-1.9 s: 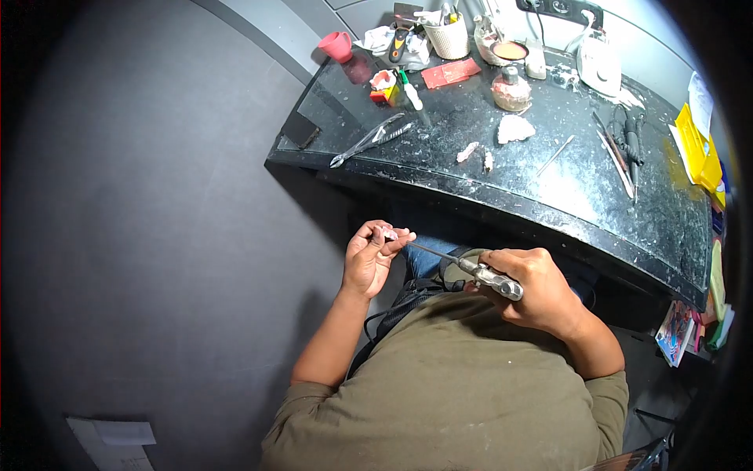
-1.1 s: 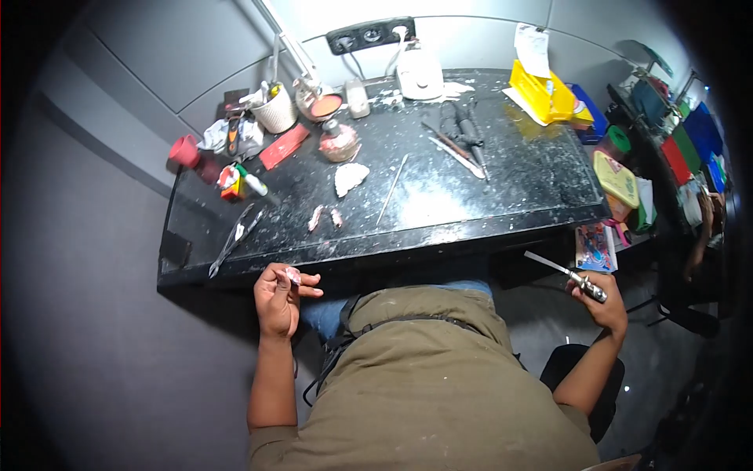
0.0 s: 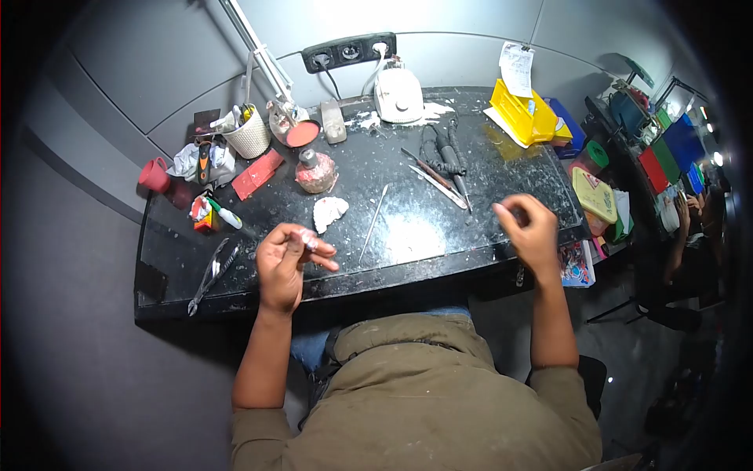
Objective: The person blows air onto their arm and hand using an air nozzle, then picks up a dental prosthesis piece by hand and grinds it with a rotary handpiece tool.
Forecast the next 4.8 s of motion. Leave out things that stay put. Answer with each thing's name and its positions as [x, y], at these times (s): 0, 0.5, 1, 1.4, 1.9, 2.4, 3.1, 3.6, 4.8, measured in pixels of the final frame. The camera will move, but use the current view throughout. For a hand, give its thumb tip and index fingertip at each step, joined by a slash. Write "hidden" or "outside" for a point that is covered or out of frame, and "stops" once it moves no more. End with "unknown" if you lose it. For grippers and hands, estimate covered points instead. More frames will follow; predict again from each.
pink dental prosthesis piece: [308, 239] [341, 154] [344, 152] [339, 152] [338, 151] [336, 146] [342, 161] [266, 132] [268, 220]
dark gray rotary handpiece: [453, 167] [453, 161] [461, 98] [422, 98] [418, 102] [414, 109] [378, 161] [369, 131] [377, 132]
left hand: [294, 229]/[310, 237] [327, 143]/[344, 153] [333, 145]/[347, 149] [328, 147]/[335, 158] [331, 151]/[334, 149] [330, 151]/[334, 146] [337, 163]/[340, 160] [262, 134]/[262, 124] [264, 219]/[267, 215]
right hand: [500, 208]/[508, 210] [469, 174]/[478, 171] [474, 60]/[473, 58] [414, 99]/[422, 98] [411, 105]/[417, 103] [408, 113]/[414, 109] [378, 171]/[362, 149] [349, 146]/[358, 133] [370, 136]/[381, 133]

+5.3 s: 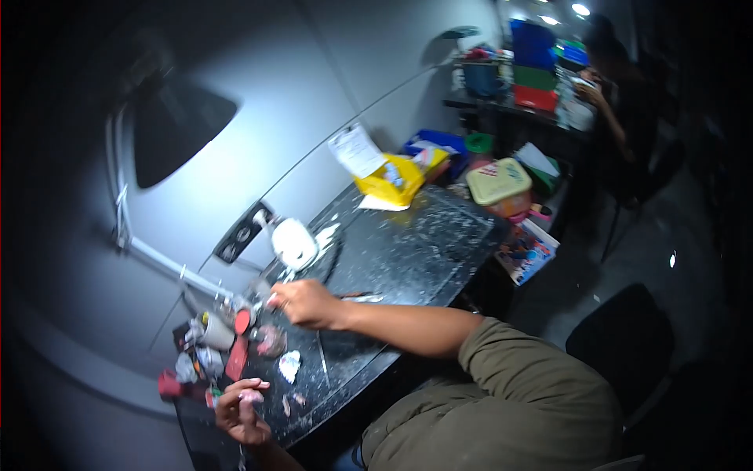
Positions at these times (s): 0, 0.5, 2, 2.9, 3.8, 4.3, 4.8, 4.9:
pink dental prosthesis piece: [251, 397] hidden [273, 330] stops
dark gray rotary handpiece: [280, 299] [277, 300] [296, 320] stops
left hand: [245, 402]/[247, 396] outside [266, 334]/[274, 332] stops
right hand: [272, 302]/[278, 298] [274, 301]/[278, 300] [288, 346]/[300, 323] [287, 346]/[303, 323] [286, 342]/[305, 321] stops

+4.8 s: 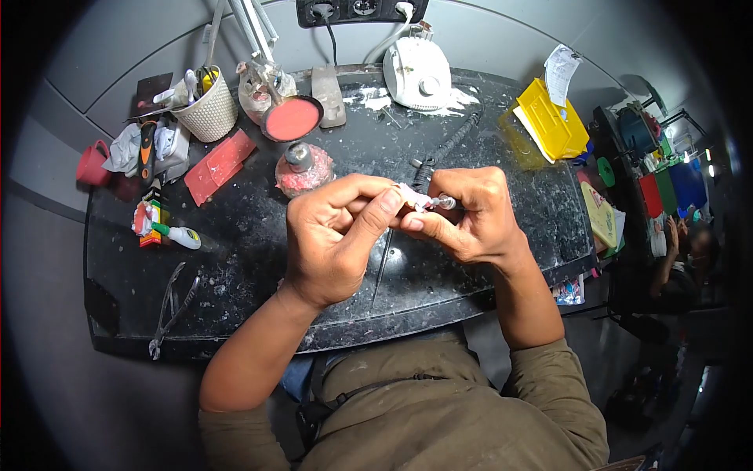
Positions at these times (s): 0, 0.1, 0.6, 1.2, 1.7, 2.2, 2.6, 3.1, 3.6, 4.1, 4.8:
pink dental prosthesis piece: [413, 197] [414, 196] [391, 177] [408, 209] [408, 208] stops
dark gray rotary handpiece: [447, 203] [448, 203] [458, 155] [437, 209] stops
left hand: [390, 198]/[403, 196] [390, 198]/[403, 195] [373, 181]/[382, 167] [389, 198]/[399, 202] [385, 195]/[398, 198] [387, 194]/[400, 194] [386, 192]/[400, 190] [385, 195]/[399, 199] [384, 194]/[398, 198] [384, 196]/[399, 199] [387, 195]/[401, 193]
right hand: [403, 225]/[455, 216] [402, 223]/[454, 215] [444, 170]/[443, 154] [396, 244]/[449, 219] [396, 243]/[449, 219] [397, 236]/[450, 218] [398, 230]/[449, 218] [395, 244]/[450, 219] [397, 242]/[452, 221] [397, 241]/[450, 221] [400, 234]/[449, 218]

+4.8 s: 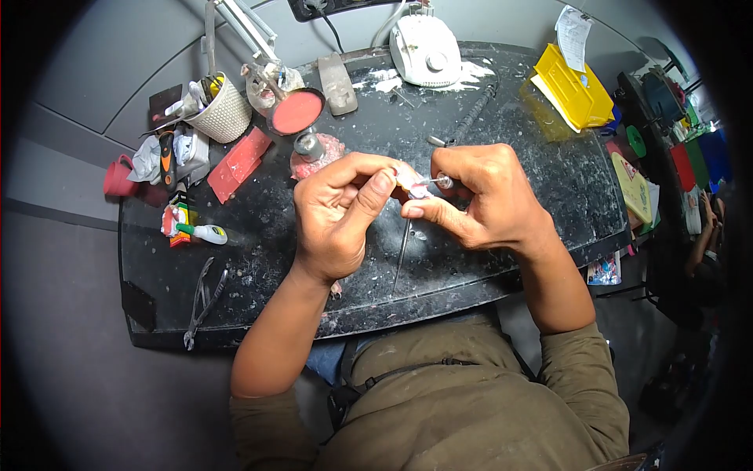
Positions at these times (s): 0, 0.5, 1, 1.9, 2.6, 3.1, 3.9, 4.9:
pink dental prosthesis piece: [412, 183] [411, 178] [409, 176] [406, 173] [405, 175] [406, 174] [410, 184] [418, 204]
left hand: [387, 176]/[403, 173] [385, 175]/[402, 169] [385, 172]/[401, 166] [382, 171]/[399, 165] [382, 172]/[398, 171] [381, 169]/[400, 170] [386, 177]/[403, 177] [401, 190]/[418, 191]
right hand: [406, 215]/[460, 195] [408, 211]/[459, 192] [409, 206]/[459, 191] [409, 198]/[459, 190] [409, 200]/[456, 193] [409, 200]/[458, 194] [409, 218]/[461, 195] [411, 238]/[468, 195]

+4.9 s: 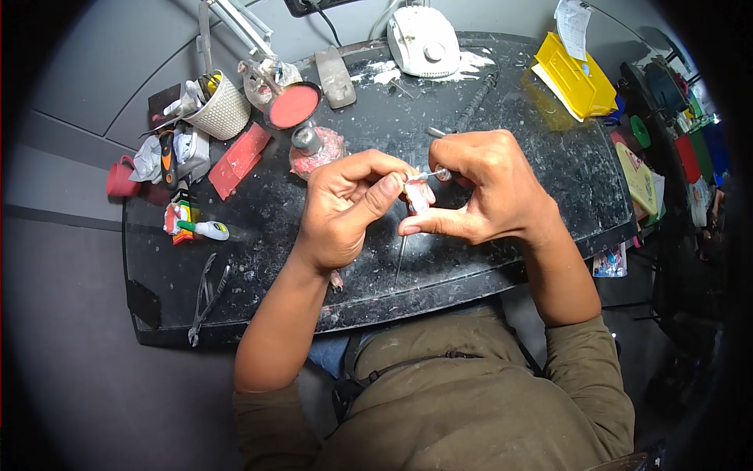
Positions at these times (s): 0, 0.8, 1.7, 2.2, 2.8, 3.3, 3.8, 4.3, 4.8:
pink dental prosthesis piece: [415, 194] hidden [412, 189] [411, 185] [412, 183] [410, 178] [381, 162] [352, 156] hidden
dark gray rotary handpiece: [444, 174] [442, 184] [440, 176] [445, 186] [441, 179] [442, 182] [463, 144] [450, 117] [458, 121]
right hand: [409, 229]/[467, 185] [409, 224]/[459, 192] [410, 219]/[452, 188] [411, 216]/[456, 190] [409, 213]/[459, 189] [411, 211]/[457, 188] [444, 168]/[463, 150] [458, 136]/[454, 122] [467, 131]/[457, 113]

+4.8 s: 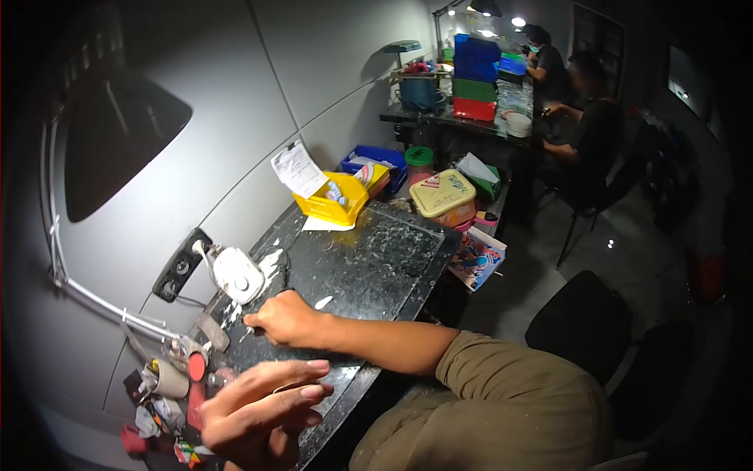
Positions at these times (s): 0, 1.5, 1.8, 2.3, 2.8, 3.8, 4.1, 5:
dark gray rotary handpiece: [255, 329] [259, 358] [264, 381] [268, 393] [267, 388] [266, 383] stops
left hand: [309, 415]/[295, 383] [235, 389]/[219, 366] [232, 393]/[225, 371] [231, 391]/[228, 372] [230, 391]/[226, 369] [231, 391]/[227, 376] stops
right hand: [262, 330]/[253, 324] [243, 373]/[227, 355] [245, 385]/[235, 366] [242, 388]/[234, 377] stops

